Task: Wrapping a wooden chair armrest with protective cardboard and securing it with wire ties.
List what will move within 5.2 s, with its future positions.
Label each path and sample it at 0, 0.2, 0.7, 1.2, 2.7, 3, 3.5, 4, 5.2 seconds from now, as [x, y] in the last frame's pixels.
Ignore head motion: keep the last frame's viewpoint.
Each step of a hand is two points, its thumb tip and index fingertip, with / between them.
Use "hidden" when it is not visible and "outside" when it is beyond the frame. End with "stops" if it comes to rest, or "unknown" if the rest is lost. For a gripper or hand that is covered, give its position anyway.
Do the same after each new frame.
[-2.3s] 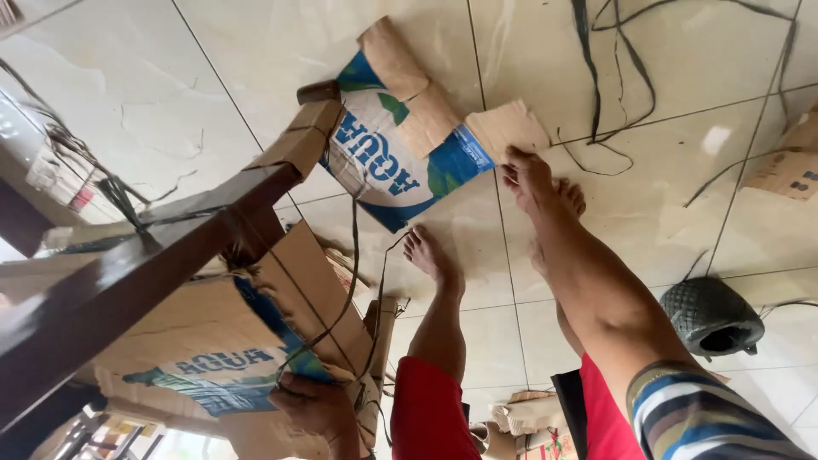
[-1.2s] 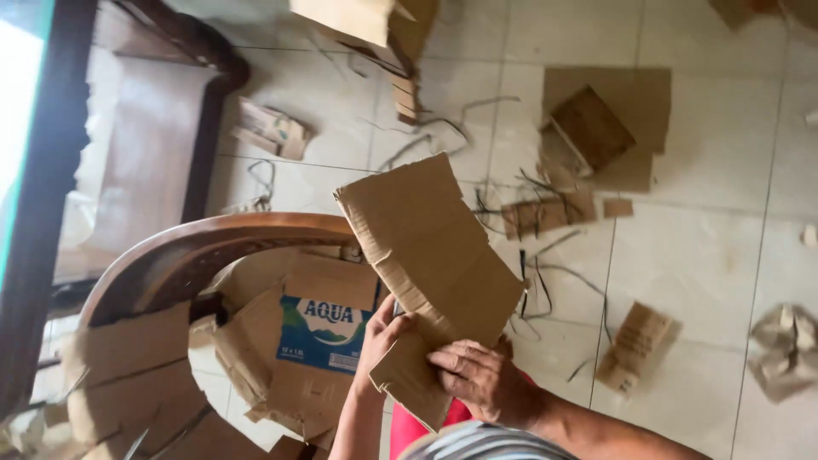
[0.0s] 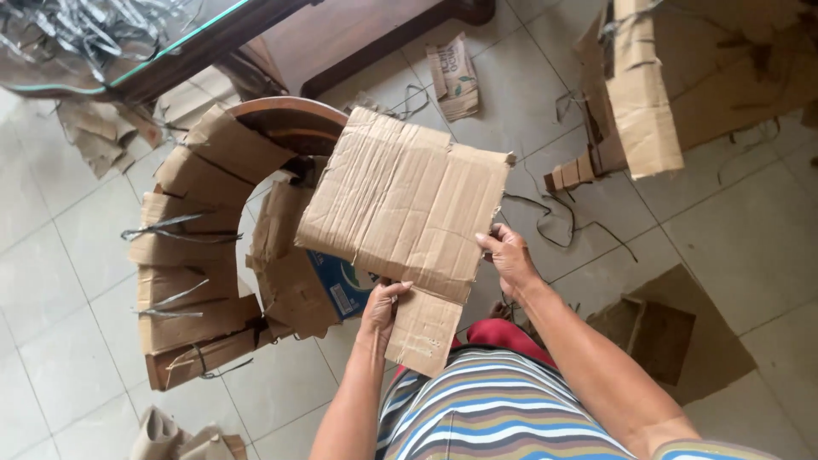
brown cardboard sheet: [406, 217] [392, 194] [336, 172] [370, 173] [310, 165] [347, 168] [409, 186] [396, 170] [377, 168]
grey-black tie strip: hidden hidden [283, 258] [296, 250] [395, 268] [406, 283] [406, 263] [414, 206] [386, 190]
left hand: [410, 283]/[397, 264] [381, 261]/[367, 247] [311, 250]/[296, 246] [328, 242]/[318, 236] [351, 224]/[357, 240] [376, 233]/[385, 247] [393, 271]/[402, 281] [445, 210]/[415, 201] [430, 214]/[413, 189]
right hand: [475, 236]/[480, 232] [451, 229]/[457, 223] [425, 234]/[432, 226] [438, 217]/[445, 209] [454, 133]/[443, 153] [423, 192]/[406, 202] [484, 180]/[487, 163] [464, 217]/[464, 206] [382, 178]/[385, 138]

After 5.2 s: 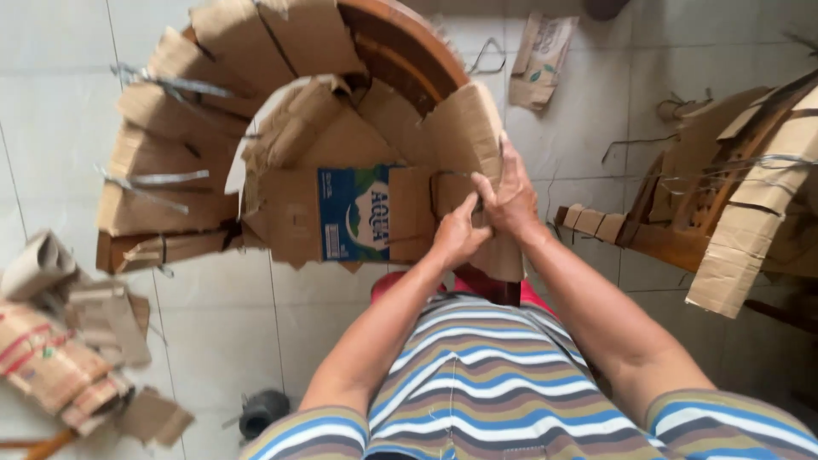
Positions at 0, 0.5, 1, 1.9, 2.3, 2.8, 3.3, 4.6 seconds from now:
brown cardboard sheet: [479, 166] [483, 182] [492, 197] [488, 208] [497, 203] [497, 203] [497, 203] [491, 170]
grey-black tie strip: [460, 179] [471, 208] [476, 227] [411, 199] [434, 221] [404, 191] [491, 199] [480, 227]
left hand: [495, 232]/[487, 193] [493, 236]/[488, 198] [493, 251]/[490, 223] [407, 215]/[420, 223] [430, 228]/[436, 244] [312, 196]/[322, 206] [439, 206]/[431, 183] [453, 182]/[461, 190]
right hand: [475, 176]/[503, 135] [482, 186]/[508, 148] [492, 210]/[518, 176] [503, 211]/[518, 181] [449, 223]/[436, 193] [483, 194]/[481, 213] [546, 207]/[548, 223] [501, 205]/[518, 174]

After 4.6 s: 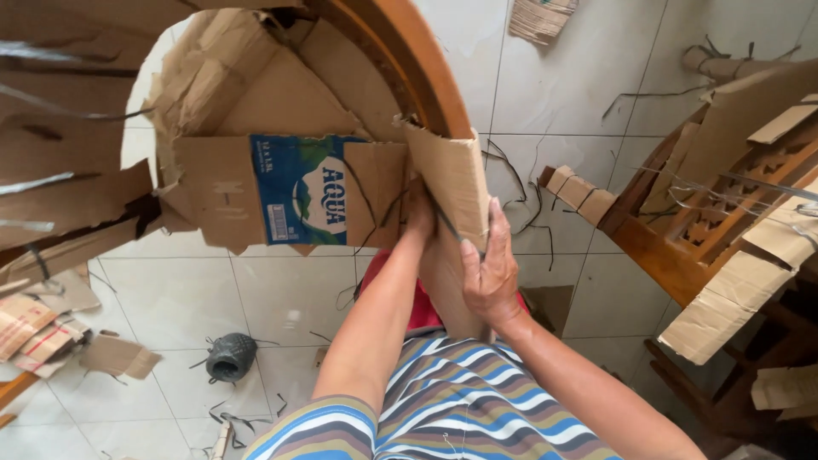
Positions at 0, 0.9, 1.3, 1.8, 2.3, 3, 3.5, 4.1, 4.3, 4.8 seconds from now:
brown cardboard sheet: [456, 217] [434, 231] [430, 225] [446, 219] [476, 228] [486, 246] [480, 246] [478, 257] [480, 260] [472, 255]
grey-black tie strip: [447, 224] [433, 289] [449, 293] [474, 282] [481, 263] [508, 219] [494, 231] [491, 238] [485, 240] [480, 238]
left hand: [418, 170]/[429, 171] [417, 191]/[420, 197] [430, 197]/[431, 202] [439, 203]/[439, 207] [453, 228]/[447, 205] [493, 237]/[490, 234] [496, 242]/[503, 235] [483, 230]/[483, 238] [475, 222]/[475, 229] [472, 219]/[472, 219]
right hand: [468, 245]/[494, 204] [460, 205]/[466, 203] [475, 187]/[445, 214] [490, 196]/[482, 207] [500, 234]/[490, 251] [507, 244]/[507, 256] [499, 244]/[504, 246] [503, 240]/[501, 243] [501, 252]/[493, 254] [484, 243]/[479, 235]

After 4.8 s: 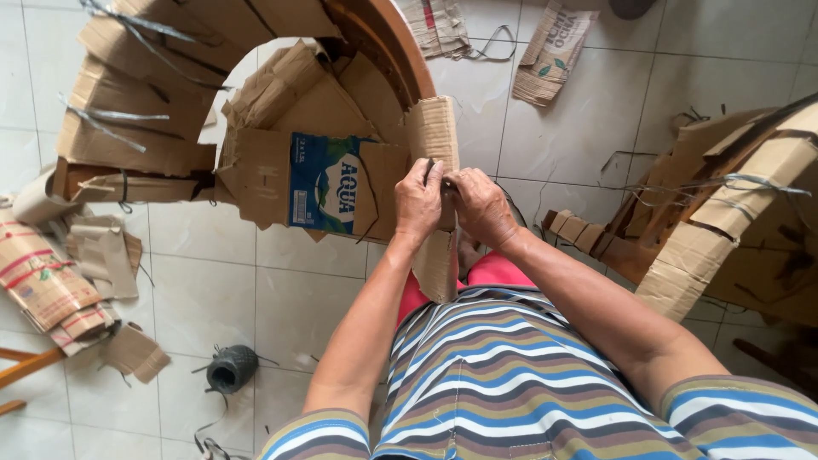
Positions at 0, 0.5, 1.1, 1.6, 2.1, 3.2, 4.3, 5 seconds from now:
left hand: [439, 164]/[442, 170] [439, 175]/[438, 167] [452, 193]/[443, 202] [431, 199]/[422, 204] [444, 194]/[442, 203] [455, 187]/[453, 185] [445, 173]/[445, 176] [448, 175]/[448, 180]
right hand: [450, 189]/[444, 176] [459, 193]/[456, 192] [455, 184]/[453, 185] [469, 179]/[479, 181] [474, 183]/[482, 191] [454, 176]/[453, 178] [452, 180]/[448, 173] [456, 175]/[455, 178]

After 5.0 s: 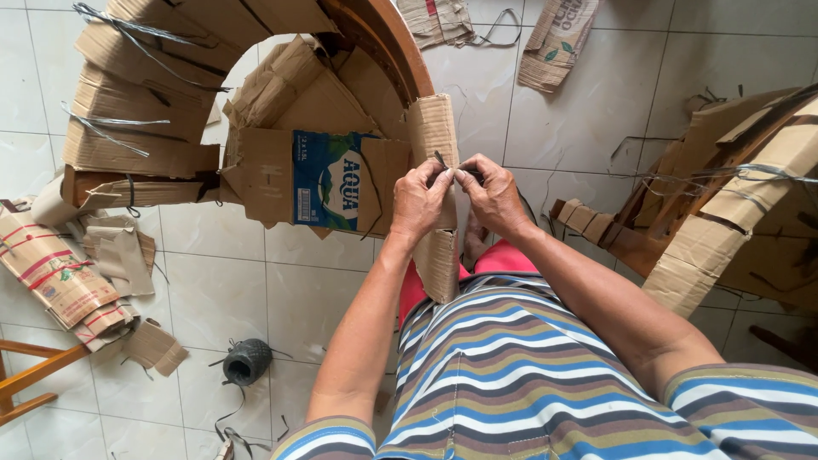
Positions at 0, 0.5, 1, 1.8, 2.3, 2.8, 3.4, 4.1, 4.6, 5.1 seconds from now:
grey-black tie strip: [447, 169] [449, 168] [451, 172] [446, 171] [449, 172] [452, 174] [453, 175] [450, 176] [448, 183] [438, 187]
left hand: [450, 171]/[450, 176] [453, 181]/[455, 176] [436, 170]/[434, 171] [438, 168]/[436, 165] [441, 182]/[447, 175] [438, 184]/[444, 159] [448, 192]/[448, 167] [429, 185]/[431, 164] [427, 199]/[434, 178] [444, 222]/[408, 191]
right hand: [458, 171]/[457, 174] [451, 167]/[452, 163] [466, 163]/[464, 166] [445, 185]/[446, 172] [450, 184]/[453, 180] [448, 182]/[454, 181] [447, 184]/[453, 180] [451, 182]/[456, 178] [473, 186]/[469, 180] [489, 169]/[491, 162]

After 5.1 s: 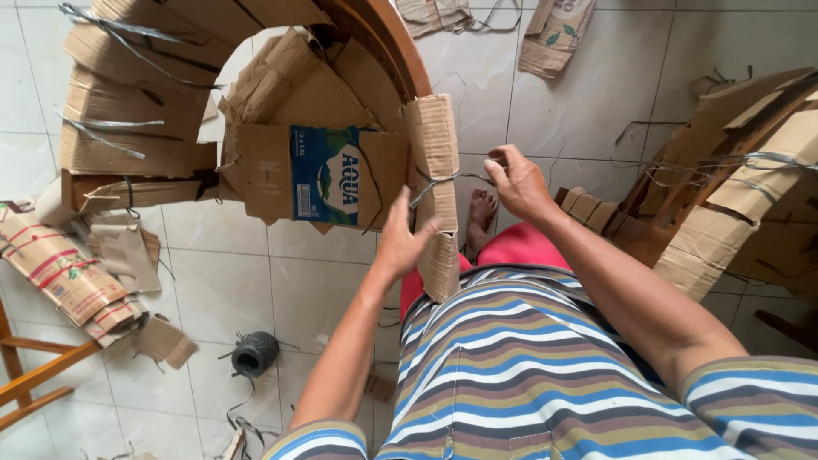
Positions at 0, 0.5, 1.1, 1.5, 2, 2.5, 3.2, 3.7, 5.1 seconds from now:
brown cardboard sheet: [436, 194] [436, 178] [417, 198] [413, 191] [413, 193] [414, 195] [415, 189] [417, 188] [433, 172]
left hand: [443, 219]/[406, 187] [465, 239]/[428, 208] [461, 292]/[434, 241] [457, 277]/[436, 228] [462, 278]/[436, 233] [458, 287]/[432, 239] [454, 292]/[429, 224] [454, 293]/[428, 225] [454, 287]/[447, 243]
right hand: [488, 161]/[490, 155] [439, 249]/[455, 235] [438, 243]/[448, 237] [435, 225]/[456, 212] [426, 218]/[459, 189] [427, 227]/[462, 205] [434, 230]/[460, 218] [433, 230]/[458, 217] [455, 242]/[448, 240]

